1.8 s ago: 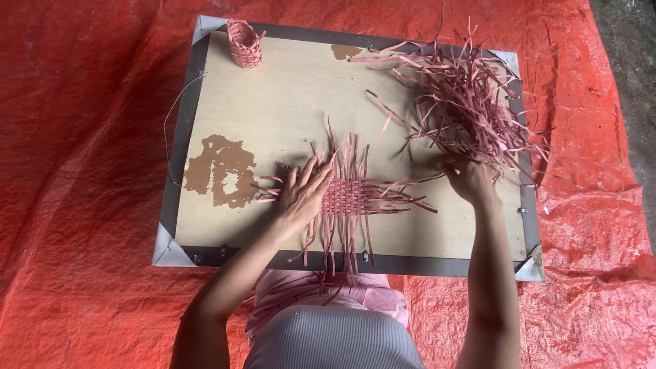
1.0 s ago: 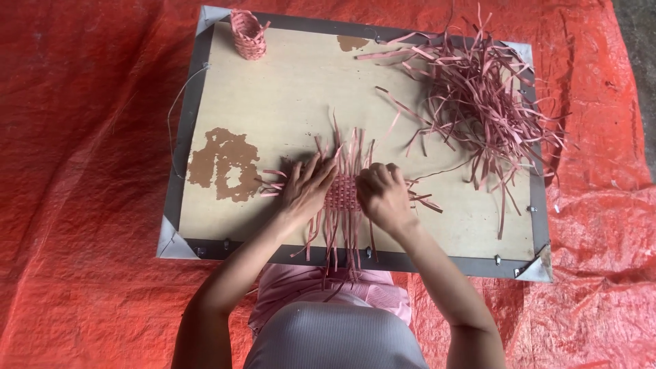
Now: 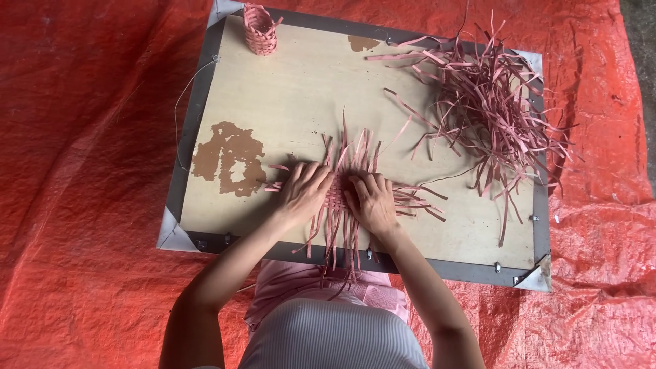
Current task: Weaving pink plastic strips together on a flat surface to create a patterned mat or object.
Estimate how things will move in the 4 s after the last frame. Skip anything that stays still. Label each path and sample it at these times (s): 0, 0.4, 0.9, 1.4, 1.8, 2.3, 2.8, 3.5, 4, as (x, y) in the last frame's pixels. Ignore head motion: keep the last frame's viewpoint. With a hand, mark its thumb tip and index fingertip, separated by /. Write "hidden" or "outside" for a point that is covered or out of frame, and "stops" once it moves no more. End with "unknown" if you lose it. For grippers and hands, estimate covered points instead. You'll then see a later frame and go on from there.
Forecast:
left hand: (322, 188)/(331, 177) (322, 183)/(332, 176) (321, 208)/(324, 194) (318, 206)/(321, 194) (316, 204)/(320, 195) (319, 202)/(322, 194) (329, 206)/(327, 192) stops
right hand: (346, 192)/(352, 179) (346, 192)/(351, 180) (355, 214)/(356, 193) (349, 220)/(350, 197) (347, 220)/(350, 201) (350, 214)/(351, 199) (358, 214)/(356, 198) (357, 214)/(352, 200) (370, 214)/(365, 202)

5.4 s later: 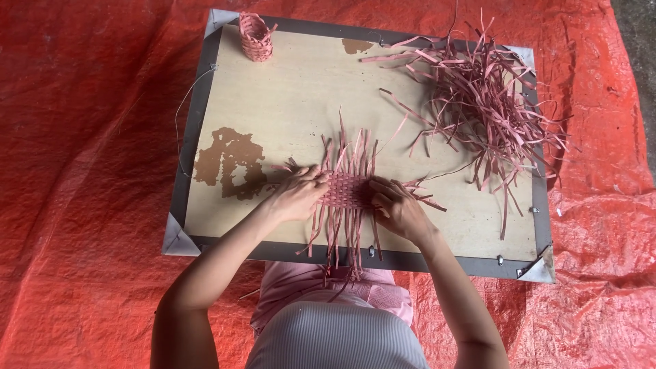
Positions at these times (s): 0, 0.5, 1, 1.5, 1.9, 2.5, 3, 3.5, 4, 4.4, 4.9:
left hand: (312, 203)/(323, 191) (308, 205)/(318, 193) (318, 207)/(320, 193) (317, 209)/(320, 196) (316, 207)/(319, 196) (319, 203)/(321, 193) (308, 203)/(308, 197) (309, 200)/(311, 195) (321, 205)/(326, 195) stops
right hand: (376, 209)/(375, 203) (373, 208)/(374, 205) (366, 213)/(372, 207) (365, 213)/(364, 204) (352, 212)/(359, 201) (355, 205)/(362, 205) (378, 204)/(382, 202) (371, 208)/(376, 205) (358, 208)/(360, 201) (357, 209)/(358, 204) (368, 208)/(374, 206)

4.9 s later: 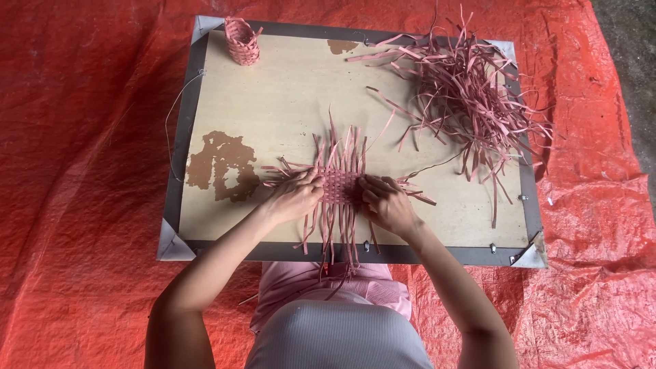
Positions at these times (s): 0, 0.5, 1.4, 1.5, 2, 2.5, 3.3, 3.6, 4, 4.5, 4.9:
left hand: (313, 202)/(316, 193) (314, 201)/(316, 195) (325, 196)/(322, 181) (328, 201)/(321, 181) (337, 206)/(330, 181) (340, 206)/(334, 186) (343, 202)/(332, 181) (344, 202)/(332, 178) (344, 203)/(331, 179) (329, 207)/(319, 175) (334, 201)/(320, 176)
right hand: (361, 203)/(366, 201) (359, 203)/(365, 202) (367, 200)/(364, 184) (363, 200)/(361, 186) (357, 206)/(356, 184) (356, 206)/(357, 186) (355, 205)/(355, 180) (355, 205)/(355, 179) (356, 205)/(355, 180) (356, 205)/(356, 177) (356, 205)/(355, 175)

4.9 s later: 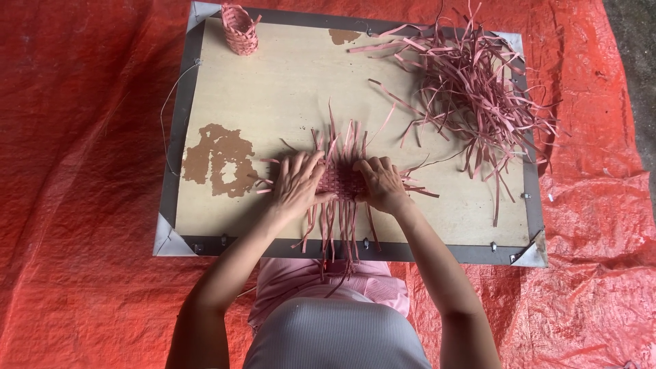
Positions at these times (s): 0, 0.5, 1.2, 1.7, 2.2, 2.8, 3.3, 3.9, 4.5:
left hand: (334, 197)/(320, 171) (334, 196)/(324, 169) (317, 176)/(328, 167) (338, 203)/(336, 176) (342, 183)/(343, 168) (343, 187)/(348, 166) (340, 189)/(350, 170) (337, 191)/(345, 165) (337, 191)/(345, 166)
right hand: (357, 201)/(356, 170) (355, 202)/(341, 163) (360, 199)/(356, 173) (367, 195)/(367, 189) (375, 178)/(370, 167) (352, 198)/(361, 180) (355, 201)/(362, 177) (354, 199)/(362, 178) (355, 193)/(360, 178)

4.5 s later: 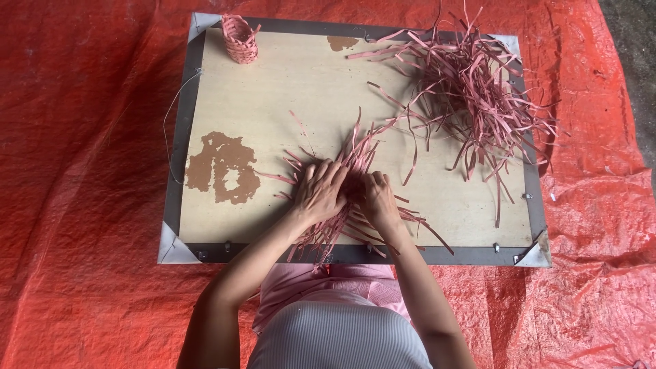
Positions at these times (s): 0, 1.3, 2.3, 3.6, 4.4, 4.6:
left hand: (340, 196)/(347, 170) (345, 194)/(344, 171) (346, 191)/(338, 169) (348, 188)/(341, 171) (337, 170)/(339, 167) (311, 187)/(316, 177)

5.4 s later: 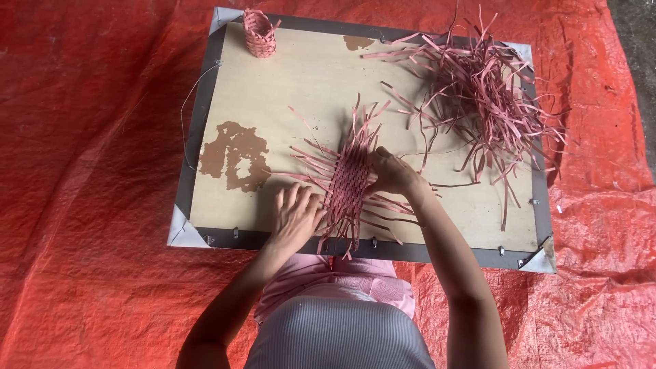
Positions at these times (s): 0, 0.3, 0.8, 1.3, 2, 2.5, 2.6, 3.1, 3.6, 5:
woven pink strip mat: (350, 179) (350, 180) (353, 181) (352, 181) (346, 181) (330, 172) (328, 173) (320, 176) (335, 180) (339, 180)
left hand: (324, 210)/(316, 200) (323, 208)/(319, 196) (340, 184)/(347, 168) (328, 193)/(329, 187) (315, 184)/(317, 182) (305, 155)/(309, 156) (312, 147)/(315, 148) (288, 192)/(283, 198) (310, 166)/(310, 153) (327, 192)/(333, 159)
right hand: (365, 202)/(371, 168) (362, 204)/(370, 169) (365, 203)/(370, 168) (379, 192)/(381, 170) (378, 194)/(373, 183) (359, 214)/(349, 201) (351, 218)/(341, 206) (346, 214)/(319, 178) (331, 193)/(338, 174) (336, 193)/(341, 159)

